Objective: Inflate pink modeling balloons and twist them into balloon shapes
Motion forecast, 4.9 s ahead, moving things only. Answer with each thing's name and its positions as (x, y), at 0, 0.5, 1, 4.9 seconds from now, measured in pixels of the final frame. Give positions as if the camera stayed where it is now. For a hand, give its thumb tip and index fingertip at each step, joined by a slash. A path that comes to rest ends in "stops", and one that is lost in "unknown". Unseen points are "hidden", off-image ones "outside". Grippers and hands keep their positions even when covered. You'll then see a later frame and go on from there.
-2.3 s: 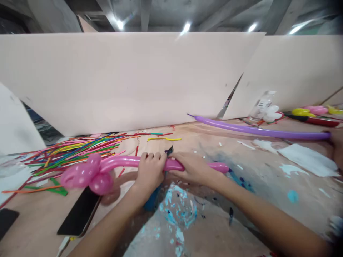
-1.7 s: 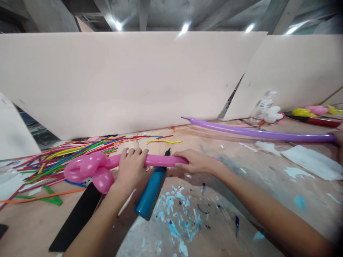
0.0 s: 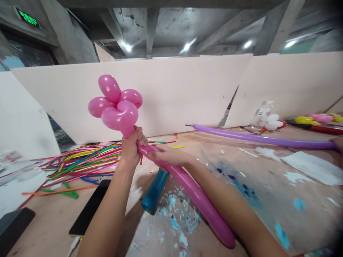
pink modeling balloon: (128, 128) (127, 117) (135, 132) (164, 160)
left hand: (144, 129)/(137, 132) (137, 125)/(139, 130) (131, 125)/(137, 127) (165, 170)/(167, 161)
right hand: (148, 153)/(147, 156) (156, 147)/(159, 134) (159, 148)/(161, 140) (167, 153)/(164, 149)

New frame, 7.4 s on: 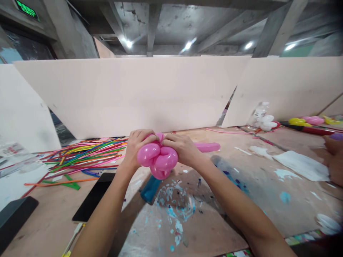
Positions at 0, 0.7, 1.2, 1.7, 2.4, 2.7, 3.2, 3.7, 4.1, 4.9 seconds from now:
pink modeling balloon: (160, 155) (158, 138) (158, 142) (171, 158) (173, 174) (161, 174) (148, 161) (146, 148) (155, 148) (154, 138)
left hand: (156, 143)/(158, 140) (160, 149)/(159, 138) (156, 151)/(157, 139) (171, 169)/(174, 142) (171, 176)/(177, 156) (157, 173)/(166, 157) (154, 141)/(155, 144) (144, 136)/(149, 136) (153, 151)/(153, 144) (153, 142)/(151, 140)
right hand: (165, 147)/(164, 149) (165, 148)/(161, 142) (168, 148)/(161, 144) (172, 146)/(168, 150) (176, 158)/(173, 153) (172, 163)/(166, 164) (165, 154)/(157, 155) (163, 158)/(155, 143) (161, 154)/(158, 144) (167, 145)/(158, 138)

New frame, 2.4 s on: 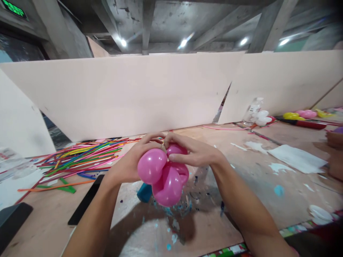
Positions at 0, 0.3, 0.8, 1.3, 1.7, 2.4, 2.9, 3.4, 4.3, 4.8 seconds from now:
pink modeling balloon: (165, 173) (154, 174) (141, 162) (140, 148) (148, 148) (148, 138) (151, 132) (153, 132) (155, 137) (156, 139)
left hand: (163, 176)/(169, 156) (150, 174)/(159, 157) (147, 141)/(149, 143) (137, 137)/(143, 136) (146, 151)/(147, 144) (147, 142)/(145, 140) (154, 139)/(150, 131) (155, 143)/(152, 141) unknown
right hand: (169, 158)/(166, 152) (165, 163)/(158, 164) (157, 154)/(149, 155) (157, 157)/(148, 142) (155, 154)/(151, 144) (160, 145)/(152, 138) (155, 142)/(158, 143) (155, 139)/(158, 144) unknown

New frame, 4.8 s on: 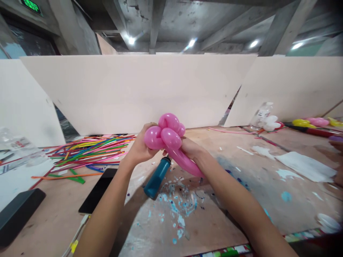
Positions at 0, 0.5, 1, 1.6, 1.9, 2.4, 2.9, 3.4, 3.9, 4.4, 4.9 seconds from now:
pink modeling balloon: (167, 136) (168, 129) (167, 132) (158, 140) (155, 134) (158, 123) (146, 118) (165, 121) (168, 121) (167, 122) (166, 124)
left hand: (163, 148)/(159, 127) (161, 144)/(146, 116) (161, 137)/(157, 118) (153, 131)/(151, 128) (147, 130)/(142, 116) (150, 129)/(149, 118) (140, 123)/(137, 117) (160, 128)/(161, 126) (164, 132)/(160, 129) (156, 129)/(157, 130) (161, 129)/(153, 134)
right hand: (166, 141)/(165, 144) (171, 142)/(169, 132) (177, 132)/(175, 126) (169, 145)/(164, 134) (172, 142)/(171, 126) (179, 133)/(175, 123) (177, 132)/(184, 113) (168, 137)/(173, 121) (171, 135)/(177, 122) (172, 133)/(177, 122) (165, 136)/(174, 122)

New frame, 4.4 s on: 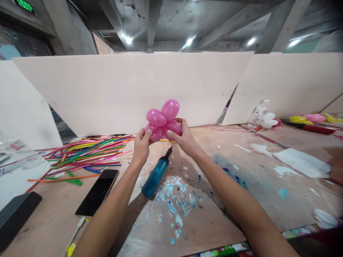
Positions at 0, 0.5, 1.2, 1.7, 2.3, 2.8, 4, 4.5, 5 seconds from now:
pink modeling balloon: (163, 122) (162, 124) (164, 132) (170, 140) (163, 146) stops
left hand: (152, 129)/(154, 130) (157, 129)/(149, 134) (160, 141)/(157, 133) (168, 148)/(166, 139) (156, 134)/(151, 136) (153, 131)/(150, 137) (150, 129)/(151, 125) (156, 133)/(150, 125) (156, 140)/(153, 131)
right hand: (168, 132)/(173, 121) (162, 136)/(170, 121) (166, 136)/(170, 122) (172, 137)/(170, 126) (172, 139)/(167, 130) (173, 141)/(168, 131) (174, 138)/(171, 126) (170, 136)/(170, 125) (167, 137)/(168, 125)

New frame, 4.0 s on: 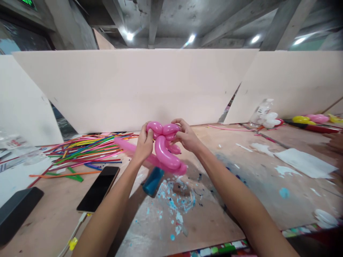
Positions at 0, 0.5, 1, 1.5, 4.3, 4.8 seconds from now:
pink modeling balloon: (163, 144) (165, 144) (165, 145) (162, 144) (105, 111) (116, 114)
left hand: (152, 126)/(153, 122) (157, 130)/(152, 122) (158, 137)/(155, 128) (161, 133)/(161, 137) unknown
right hand: (176, 136)/(173, 123) (172, 134)/(172, 122) (168, 135)/(169, 123) (169, 128)/(169, 126) (160, 126)/(155, 116) (153, 138)/(148, 125)

